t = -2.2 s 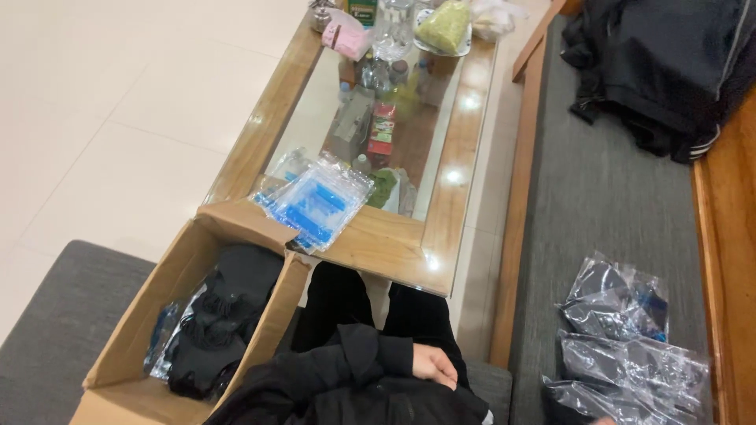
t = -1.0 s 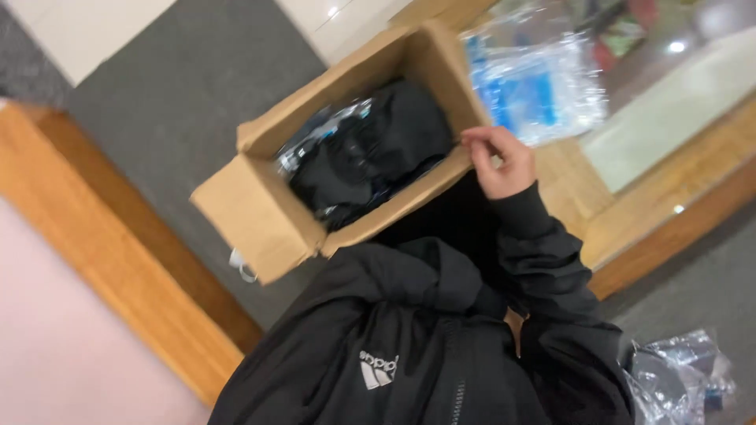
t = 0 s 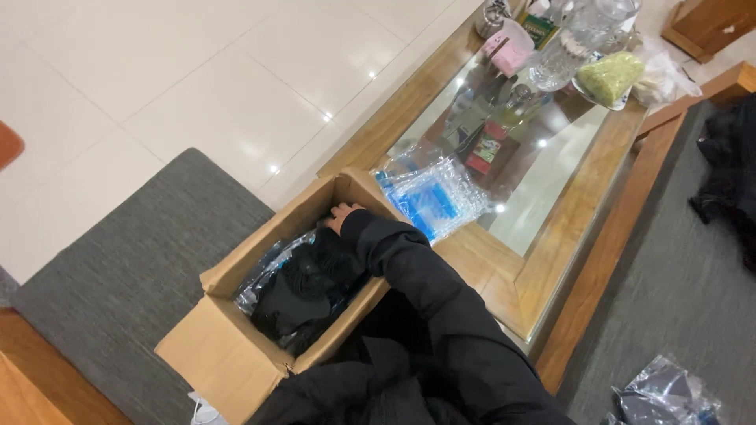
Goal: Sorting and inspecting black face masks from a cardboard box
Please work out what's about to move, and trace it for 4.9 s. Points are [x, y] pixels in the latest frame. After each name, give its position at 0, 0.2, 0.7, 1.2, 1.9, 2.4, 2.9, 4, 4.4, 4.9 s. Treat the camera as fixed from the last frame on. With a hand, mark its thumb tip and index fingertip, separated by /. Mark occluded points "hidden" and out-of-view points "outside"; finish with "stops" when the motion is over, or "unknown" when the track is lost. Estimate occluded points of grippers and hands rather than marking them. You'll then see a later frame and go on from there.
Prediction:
stack of black face masks: [334, 248] [334, 248] [334, 248] [348, 243] [344, 238] [340, 232] [457, 272] [496, 276] stops
left hand: outside/[475, 421] [497, 420]/[478, 390] [468, 414]/[440, 383] [347, 247]/[333, 235] [344, 244]/[321, 227] [342, 236]/[322, 218] [447, 282]/[456, 261] [500, 292]/[519, 266] [488, 291]/[511, 266] [480, 288]/[517, 271]
right hand: [337, 230]/[326, 222] [335, 233]/[320, 219] [332, 226]/[318, 222] [387, 273]/[379, 262] [409, 300]/[399, 292] [433, 308]/[423, 300] [475, 310]/[520, 275] [505, 293]/[518, 277] [505, 294]/[515, 280] [498, 293]/[515, 280]

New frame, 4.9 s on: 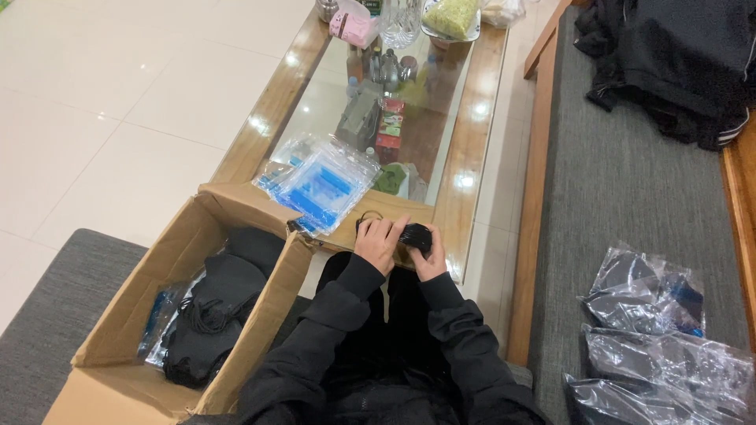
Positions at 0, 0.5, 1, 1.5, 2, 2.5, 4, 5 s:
stack of black face masks: [406, 235] [400, 230] [382, 241] [359, 245] [359, 244] [358, 246] stops
left hand: [387, 246]/[407, 214] [403, 255]/[403, 212] [403, 255]/[396, 243] [376, 252]/[366, 243] [373, 253]/[362, 243] [371, 262]/[360, 253] [367, 255]/[358, 239] [371, 256]/[363, 243]
right hand: [410, 245]/[419, 226] [408, 242]/[414, 227] [400, 243]/[407, 236] [384, 260]/[401, 232] [382, 261]/[391, 235] [378, 261]/[390, 236] [427, 247]/[443, 232] [373, 264]/[387, 234]

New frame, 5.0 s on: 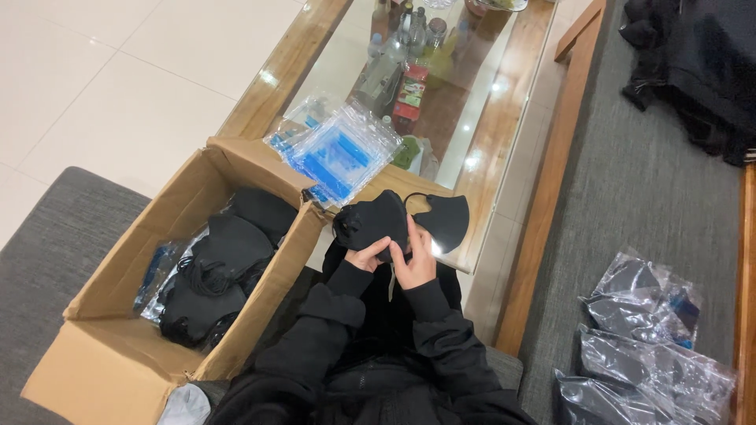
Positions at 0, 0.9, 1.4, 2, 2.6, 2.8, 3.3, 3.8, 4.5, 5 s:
black face mask: hidden hidden hidden hidden [413, 220] [449, 209] [450, 216] [443, 218] [449, 219] [449, 219]
right hand: [392, 244]/[410, 215] [400, 242]/[409, 222] [399, 243]/[406, 226] [390, 249]/[395, 240] [428, 235]/[433, 231] [455, 229]/[459, 228] [458, 231]/[474, 222] [454, 233]/[468, 223] [440, 231]/[446, 220] [396, 225]/[407, 199]

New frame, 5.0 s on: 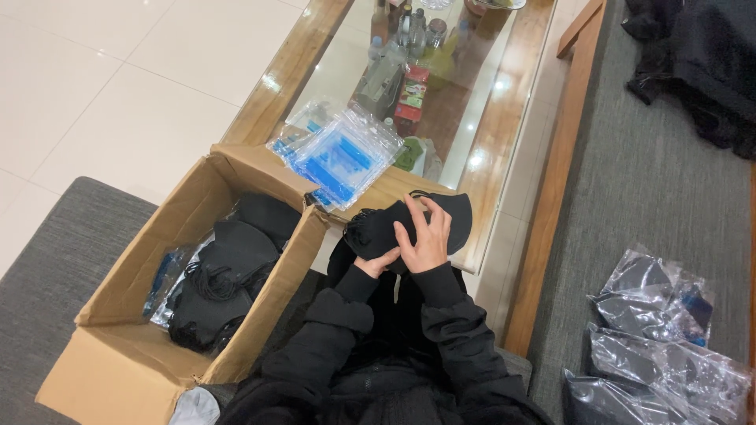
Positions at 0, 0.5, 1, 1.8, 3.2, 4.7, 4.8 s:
left hand: [403, 243]/[388, 228] [406, 244]/[393, 231] [396, 238]/[384, 220] [385, 233]/[378, 220] [397, 233]/[376, 223] [417, 256]/[399, 247] [417, 257]/[398, 247]
right hand: [397, 223]/[407, 196] [399, 228]/[404, 223] [402, 237]/[403, 232] [460, 228]/[462, 226] [445, 232]/[457, 215] [417, 255]/[417, 250] [415, 254]/[417, 250]

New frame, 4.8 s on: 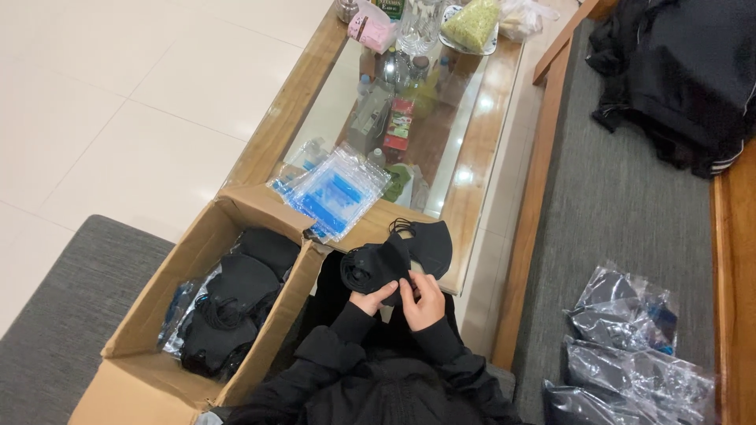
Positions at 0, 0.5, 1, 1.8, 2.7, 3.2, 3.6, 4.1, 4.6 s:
stack of black face masks: [372, 266] [350, 269] [351, 273] [365, 272] [377, 263] [382, 268] [381, 268] [375, 256] [352, 260]
black face mask: hidden [407, 253] [434, 242] [435, 243] [445, 234] [445, 234] [445, 234] [445, 234] hidden
black face mask: hidden hidden hidden hidden hidden hidden hidden [377, 268] [430, 244]
left hand: [404, 282]/[388, 273] [379, 285]/[360, 276] [368, 287]/[355, 278] [383, 283]/[370, 277] [397, 278]/[383, 270] [404, 279]/[385, 267] [406, 279]/[387, 269] [395, 269]/[385, 262] [368, 275]/[358, 263]
right hand: [402, 280]/[403, 276] [415, 264]/[420, 258] [441, 257]/[442, 253] [442, 259]/[454, 249] [409, 273]/[420, 249] [413, 252]/[415, 234] [411, 253]/[413, 245] [408, 269]/[404, 262] [439, 263]/[440, 260]

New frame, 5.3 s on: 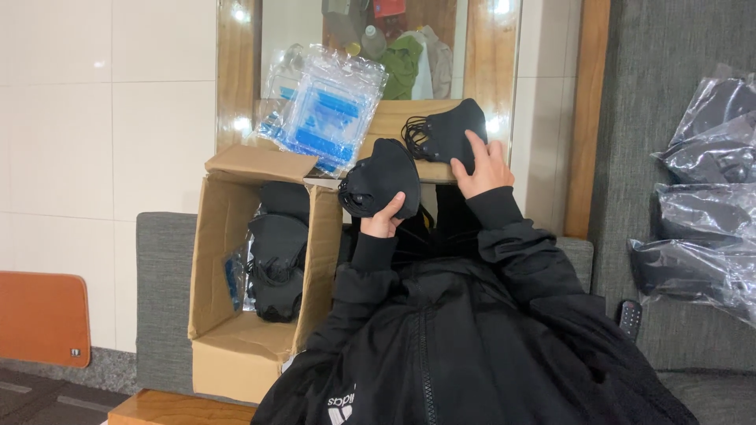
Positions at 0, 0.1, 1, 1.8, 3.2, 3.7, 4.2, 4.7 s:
left hand: [403, 194]/[387, 180] [403, 195]/[387, 181] [415, 189]/[401, 172] [415, 185]/[395, 174] [403, 195]/[386, 180] [405, 194]/[391, 180] [411, 195]/[393, 177] [419, 198]/[402, 178]
right hand: [458, 159]/[470, 134] [457, 160]/[469, 135] [423, 183]/[435, 143] [425, 183]/[421, 154] [478, 142]/[482, 138] [480, 146]/[496, 127] [479, 144]/[486, 126] [429, 181]/[432, 150]

